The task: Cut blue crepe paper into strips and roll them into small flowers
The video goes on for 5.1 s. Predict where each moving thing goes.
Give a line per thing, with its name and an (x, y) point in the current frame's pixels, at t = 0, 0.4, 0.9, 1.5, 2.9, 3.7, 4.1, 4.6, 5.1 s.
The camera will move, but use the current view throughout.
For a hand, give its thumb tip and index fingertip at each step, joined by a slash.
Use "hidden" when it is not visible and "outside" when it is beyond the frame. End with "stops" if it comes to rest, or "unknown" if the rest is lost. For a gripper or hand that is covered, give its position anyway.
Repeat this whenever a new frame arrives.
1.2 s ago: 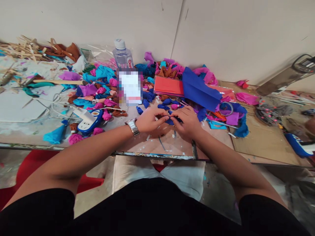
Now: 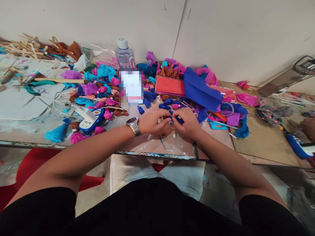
left hand: (170, 120)/(170, 120) (171, 121)/(168, 122) (172, 119)/(169, 122) (171, 119)/(169, 119) (173, 115)/(169, 128) (171, 119)/(167, 122) (170, 119)/(170, 119) (173, 116)/(168, 126) (173, 119)/(169, 123)

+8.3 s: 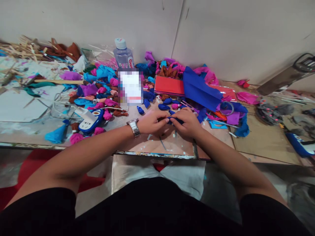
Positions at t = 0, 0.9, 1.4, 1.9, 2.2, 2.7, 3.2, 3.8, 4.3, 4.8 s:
left hand: (170, 120)/(167, 123) (172, 119)/(168, 121) (172, 121)/(168, 123) (171, 117)/(168, 120) (171, 116)/(169, 120) (171, 117)/(169, 119) (170, 116)/(167, 116) stops

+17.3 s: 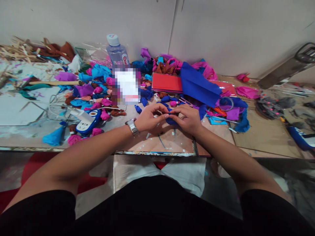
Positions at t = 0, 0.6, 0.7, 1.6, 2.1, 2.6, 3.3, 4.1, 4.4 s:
small rolled blue crepe paper strip: (171, 120) (169, 117) (169, 117) (168, 118) (170, 116) (169, 117) (169, 116) (170, 114) (170, 113)

